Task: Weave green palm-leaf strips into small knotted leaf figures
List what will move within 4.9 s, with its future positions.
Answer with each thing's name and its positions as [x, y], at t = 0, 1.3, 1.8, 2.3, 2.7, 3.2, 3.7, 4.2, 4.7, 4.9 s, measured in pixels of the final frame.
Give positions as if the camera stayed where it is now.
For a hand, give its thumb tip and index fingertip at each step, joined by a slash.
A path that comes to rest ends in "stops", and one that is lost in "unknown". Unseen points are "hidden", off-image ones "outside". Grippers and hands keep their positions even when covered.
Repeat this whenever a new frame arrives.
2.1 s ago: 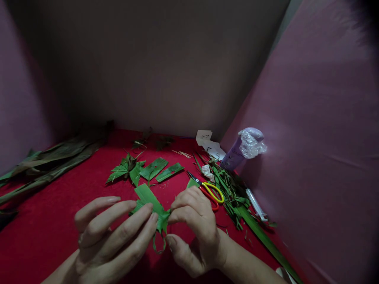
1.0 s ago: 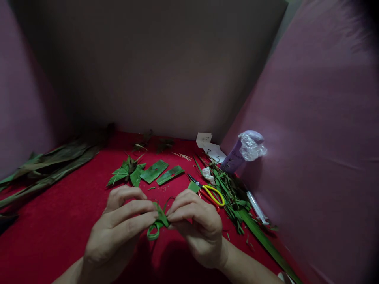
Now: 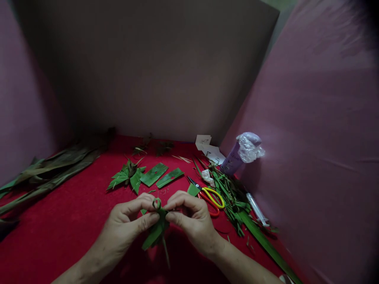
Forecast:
woven green palm-leaf figure with loop and long tail: [158, 223] [157, 220] [159, 220] [153, 210] [155, 210] [157, 212] [157, 214] [158, 215] stops
left hand: [159, 213]/[158, 216] [160, 208]/[156, 206] [162, 208]/[157, 212] [155, 199]/[151, 201] [155, 204]/[154, 205] [156, 206]/[156, 207] [160, 204]/[156, 208] [162, 205]/[157, 208] [163, 206]/[160, 209] [163, 206]/[160, 210]
right hand: [165, 217]/[165, 211] [166, 207]/[165, 210] [168, 204]/[168, 206] [170, 205]/[167, 211] [167, 210]/[164, 213] [167, 208]/[166, 211] [164, 210]/[170, 211] [167, 207]/[170, 212] [170, 197]/[167, 205] [165, 206]/[171, 207]

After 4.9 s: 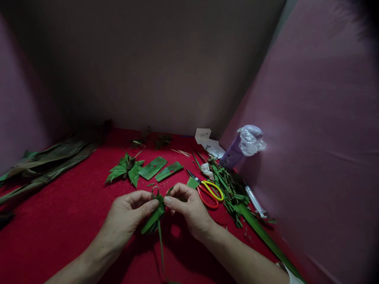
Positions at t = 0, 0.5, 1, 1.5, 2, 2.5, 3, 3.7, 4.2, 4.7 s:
woven green palm-leaf figure with loop and long tail: [158, 211] [154, 210] [155, 211] [155, 214] [158, 216] [151, 205] [149, 203] [155, 210] [156, 221] [157, 227]
left hand: [162, 200]/[158, 203] [160, 200]/[154, 202] [158, 200]/[153, 204] [159, 202]/[157, 204] [161, 204]/[159, 211] [156, 196]/[148, 199] [153, 195]/[151, 198] [161, 203]/[158, 207] [166, 207]/[158, 212] [165, 217]/[166, 212]
right hand: [164, 200]/[170, 200] [164, 203]/[170, 203] [165, 202]/[169, 206] [159, 206]/[165, 206] [161, 202]/[165, 205] [162, 199]/[167, 190] [164, 203]/[161, 210] [164, 200]/[161, 201] [170, 193]/[165, 191] [166, 207]/[156, 200]

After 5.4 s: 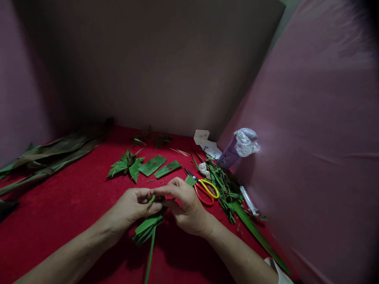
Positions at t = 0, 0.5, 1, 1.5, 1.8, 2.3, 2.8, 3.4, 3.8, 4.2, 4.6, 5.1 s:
woven green palm-leaf figure with loop and long tail: [154, 216] [149, 214] [152, 205] [152, 203] [151, 202] [154, 203] [152, 206] [154, 209] [149, 206] stops
left hand: [166, 204]/[166, 203] [167, 205]/[168, 197] [165, 205]/[155, 205] [161, 201]/[151, 205] [161, 204]/[152, 207] [157, 206]/[154, 212] [161, 209]/[151, 208] [160, 216]/[154, 215] [162, 205]/[152, 205] [161, 205]/[151, 206] [162, 200]/[151, 202] [165, 203]/[156, 204]
right hand: [166, 200]/[153, 192] [164, 203]/[151, 191] [167, 197]/[159, 189] [164, 196]/[167, 195] [168, 196]/[158, 191] [166, 195]/[167, 193] [173, 198]/[154, 189] [167, 200]/[161, 202] [169, 194]/[165, 196] [165, 197]/[160, 200] [163, 200]/[157, 195] [163, 199]/[158, 200]

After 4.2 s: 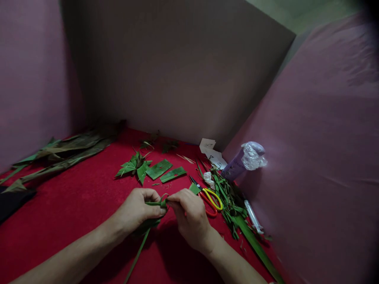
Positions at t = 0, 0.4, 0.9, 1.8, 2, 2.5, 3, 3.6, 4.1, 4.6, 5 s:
woven green palm-leaf figure with loop and long tail: [157, 209] [157, 207] [159, 208] [162, 208] [162, 208] [161, 207] [161, 209] [162, 208] [163, 207] [159, 198] [160, 198]
left hand: [168, 209]/[158, 209] [169, 204]/[158, 205] [172, 207]/[163, 207] [170, 204]/[164, 211] [170, 202]/[165, 209] [169, 203]/[164, 213] [169, 204]/[166, 213] [167, 202]/[167, 211] [168, 203]/[172, 193] [164, 190]/[162, 185] [165, 192]/[164, 186]
right hand: [173, 202]/[168, 204] [170, 204]/[165, 198] [170, 203]/[166, 204] [171, 199]/[171, 201] [170, 200]/[171, 199] [170, 202]/[171, 201] [173, 200]/[170, 199] [173, 197]/[166, 198] [170, 199]/[166, 201] [173, 203]/[170, 200] [175, 199]/[173, 198]

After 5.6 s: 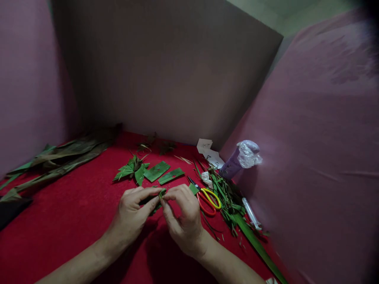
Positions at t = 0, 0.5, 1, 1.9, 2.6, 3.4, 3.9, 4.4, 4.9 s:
woven green palm-leaf figure with loop and long tail: [158, 200] [158, 203] [162, 203] stops
left hand: [159, 197]/[164, 191] [164, 196]/[165, 190] [165, 198]/[167, 190] [166, 200]/[167, 197] [165, 200]/[165, 196] [164, 200]/[166, 197] [164, 201]/[166, 198] [164, 199]/[166, 196] [165, 201]/[168, 199]
right hand: [165, 203]/[162, 202] [168, 206]/[164, 205] [168, 197]/[169, 202] [169, 202]/[170, 207] [169, 205]/[167, 204] [170, 204]/[169, 207] [166, 205]/[167, 205] [166, 204]/[168, 202] [167, 204]/[169, 209]

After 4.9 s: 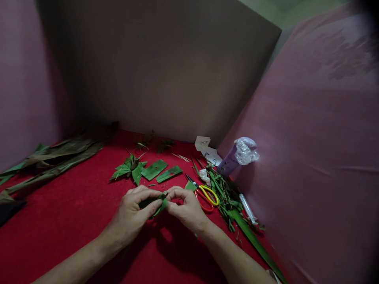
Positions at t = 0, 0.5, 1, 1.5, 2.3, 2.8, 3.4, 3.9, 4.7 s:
woven green palm-leaf figure with loop and long tail: [162, 204] [161, 202] [161, 203] [162, 203] [158, 199] [158, 199] [155, 208] [155, 208] [155, 205]
left hand: [162, 199]/[166, 198] [161, 199]/[163, 197] [161, 200]/[163, 196] [160, 201]/[164, 196] [159, 196]/[160, 192] [161, 201]/[161, 195] [160, 203]/[160, 198] [161, 201]/[159, 198] [161, 200]/[158, 195]

